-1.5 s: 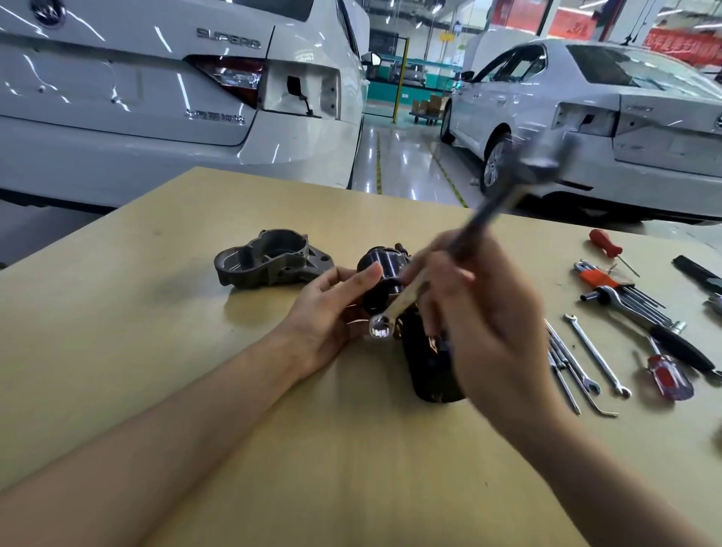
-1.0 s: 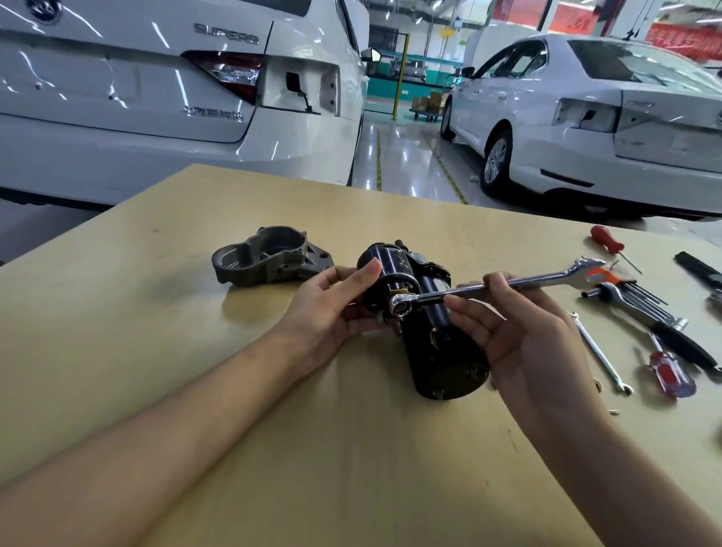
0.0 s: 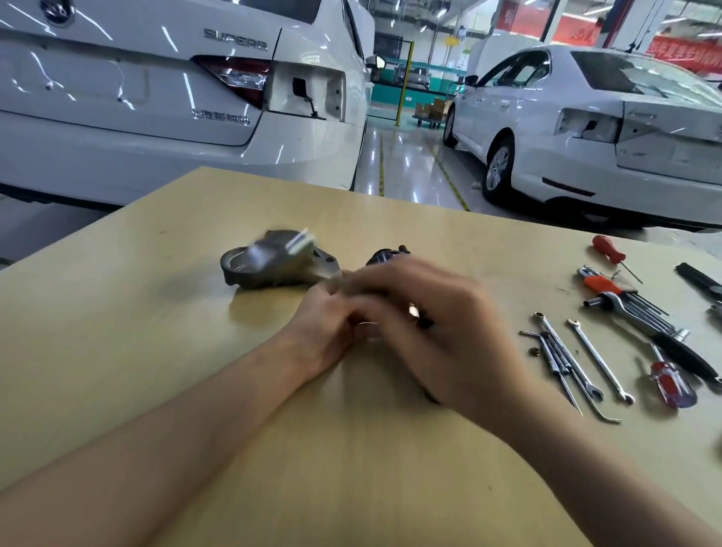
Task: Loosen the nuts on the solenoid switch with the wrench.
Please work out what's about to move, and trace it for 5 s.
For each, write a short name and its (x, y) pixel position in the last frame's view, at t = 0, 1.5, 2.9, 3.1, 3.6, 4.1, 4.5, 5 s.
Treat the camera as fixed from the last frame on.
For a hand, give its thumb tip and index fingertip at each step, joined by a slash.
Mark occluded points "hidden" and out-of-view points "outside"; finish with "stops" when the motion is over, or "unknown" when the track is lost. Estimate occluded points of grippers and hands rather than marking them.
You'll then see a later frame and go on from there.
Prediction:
large silver combination wrench: (329, 282) (440, 250) (357, 259) (487, 237) (461, 326) (471, 340) (515, 345) (496, 350)
black solenoid switch with drive gear assembly: (386, 262) (385, 276) hidden (394, 281) stops
black cylindrical starter motor body: (426, 323) (428, 341) hidden (443, 323) (435, 342) (439, 319) (443, 323) (444, 324)
round black rear cover: (432, 395) (444, 383) hidden (459, 375) (444, 386) (449, 383) (458, 376) (460, 376)
left hand: (387, 277)/(380, 282) (387, 285)/(387, 282) (385, 286)/(382, 283) (386, 276)/(378, 283) (396, 319)/(384, 286) (394, 301)/(386, 282) (403, 318)/(390, 282) (393, 326)/(389, 286)
right hand: (380, 288)/(367, 287) (414, 273)/(395, 274) (372, 283)/(352, 294) (465, 253)/(467, 279) (420, 333)/(411, 333) (417, 325)/(454, 318) (519, 335)/(518, 352) (511, 336)/(508, 335)

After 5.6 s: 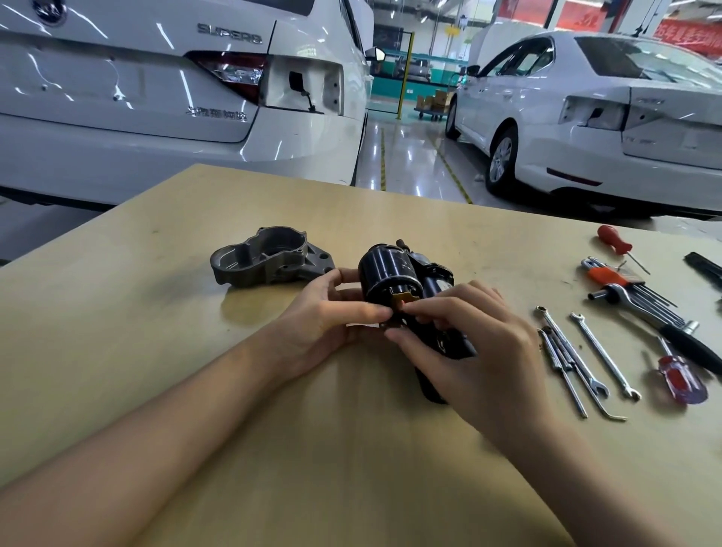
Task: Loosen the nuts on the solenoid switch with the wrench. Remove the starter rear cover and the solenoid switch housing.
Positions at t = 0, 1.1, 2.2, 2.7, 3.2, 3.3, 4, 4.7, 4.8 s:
black solenoid switch with drive gear assembly: (389, 275) (390, 275) (389, 275) (389, 274) (390, 273) (391, 274) (367, 298) stops
black cylindrical starter motor body: (438, 305) (441, 307) (434, 332) (432, 333) (431, 323) (432, 322) (422, 311) stops
round black rear cover: (433, 387) hidden (449, 381) (453, 379) (452, 379) (452, 378) (435, 380) (440, 363) (439, 362)
small silver hex nut: (398, 317) hidden hidden hidden hidden hidden (527, 353) stops
left hand: (382, 322)/(385, 282) (384, 316)/(381, 282) (385, 308)/(381, 280) (385, 286)/(381, 275) (383, 269)/(398, 276) (375, 257)/(406, 275) (390, 280)/(407, 292) (379, 283)/(395, 294) (374, 282)/(388, 293)
right hand: (394, 325)/(411, 310) (440, 440)/(426, 446) (418, 307)/(415, 299) (409, 311)/(410, 318) (448, 298)/(439, 279) (451, 303)/(441, 282) (403, 328)/(413, 267) (409, 382)/(429, 268) (406, 384)/(424, 270)

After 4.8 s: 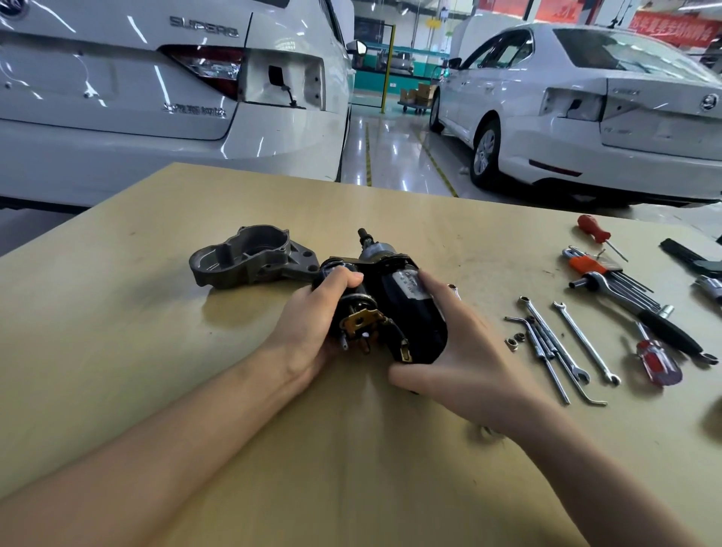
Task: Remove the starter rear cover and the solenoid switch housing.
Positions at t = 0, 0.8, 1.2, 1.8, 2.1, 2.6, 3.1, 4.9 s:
black solenoid switch with drive gear assembly: (350, 298) (333, 294) (330, 295) (333, 297) (333, 297) (336, 297) (339, 296) (386, 325)
black cylindrical starter motor body: (406, 302) (400, 311) (398, 311) (404, 322) (408, 325) (408, 326) (408, 327) (344, 175)
round black rear cover: (424, 356) (491, 334) (487, 290) (357, 252) (286, 280) (175, 324) (180, 332) (180, 332)
left hand: (358, 279)/(374, 289) (341, 265)/(345, 268) (341, 266)/(349, 273) (349, 262)/(357, 267) (347, 262)/(356, 274) unknown
right hand: (393, 379)/(408, 264) (469, 308)/(453, 268) (505, 244)/(465, 263) (368, 248)/(355, 225) (320, 244)/(341, 254) (180, 313)/(188, 318) (338, 230)/(354, 200) (311, 129)/(307, 149)

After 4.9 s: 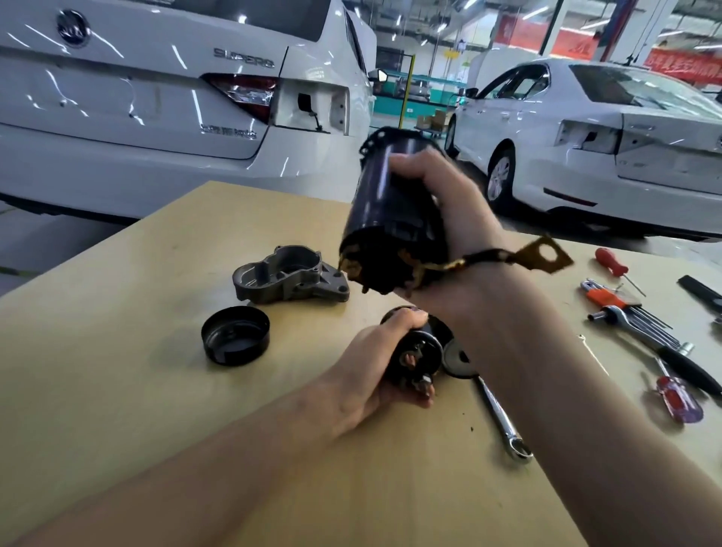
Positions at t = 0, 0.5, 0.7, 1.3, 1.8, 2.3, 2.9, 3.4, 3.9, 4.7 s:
large silver combination wrench: (486, 391) (486, 391) (486, 391) (486, 391) (486, 391) (497, 394) (505, 367) (532, 300) (544, 352) (567, 351)
black solenoid switch with drive gear assembly: (415, 347) (412, 342) (410, 340) (406, 333) (428, 311) (416, 316) (415, 319) (433, 333) (436, 309) (430, 333)
black cylindrical starter motor body: (395, 214) (304, 333) (296, 326) (299, 320) stops
right hand: (369, 174)/(364, 191) (257, 317)/(297, 316) (254, 294)/(296, 303) (535, 312)/(516, 305) (467, 356)/(483, 364) (463, 357)/(496, 372) (452, 305)/(442, 339) (458, 310)/(486, 285) (468, 343)/(519, 286) (491, 299)/(474, 270)

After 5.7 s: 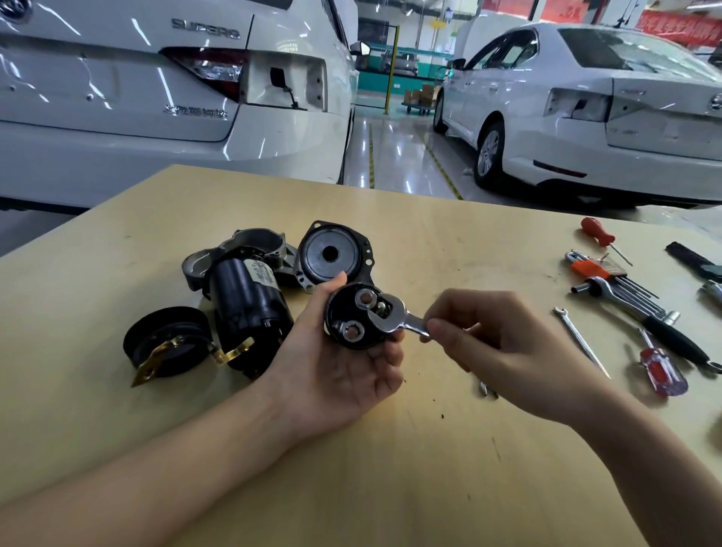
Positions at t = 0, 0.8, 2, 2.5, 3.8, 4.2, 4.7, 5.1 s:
large silver combination wrench: (465, 334) (481, 334) (488, 283) (454, 249) (481, 286) (475, 285) (429, 225) (262, 267)
black solenoid switch with drive gear assembly: (354, 302) (360, 303) (362, 305) (359, 306) (358, 305) (359, 306) (359, 306) (367, 313)
right hand: (425, 324)/(432, 350) (453, 295)/(441, 280) (444, 269)/(424, 280) (425, 248)/(403, 268) (442, 272)/(426, 283) (431, 269)/(413, 282) (394, 238)/(387, 266) (280, 281)/(319, 292)

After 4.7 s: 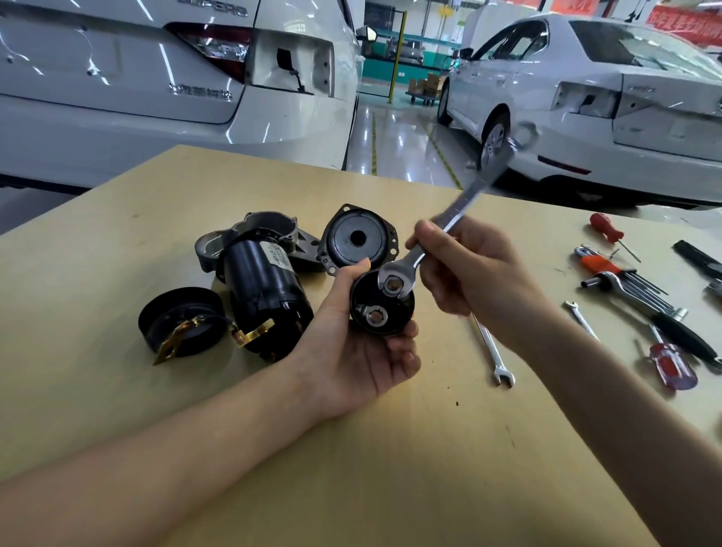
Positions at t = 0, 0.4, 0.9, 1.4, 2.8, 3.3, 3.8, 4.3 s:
large silver combination wrench: (457, 210) (282, 248) (521, 242) (500, 245) (517, 232) (500, 259) (502, 253) (471, 204)
right hand: (418, 222)/(409, 251) (300, 262)/(337, 276) (478, 231)/(461, 246) (474, 253)/(458, 257) (478, 231)/(466, 247) (460, 260)/(447, 265) (463, 259)/(452, 262) (430, 218)/(427, 241)

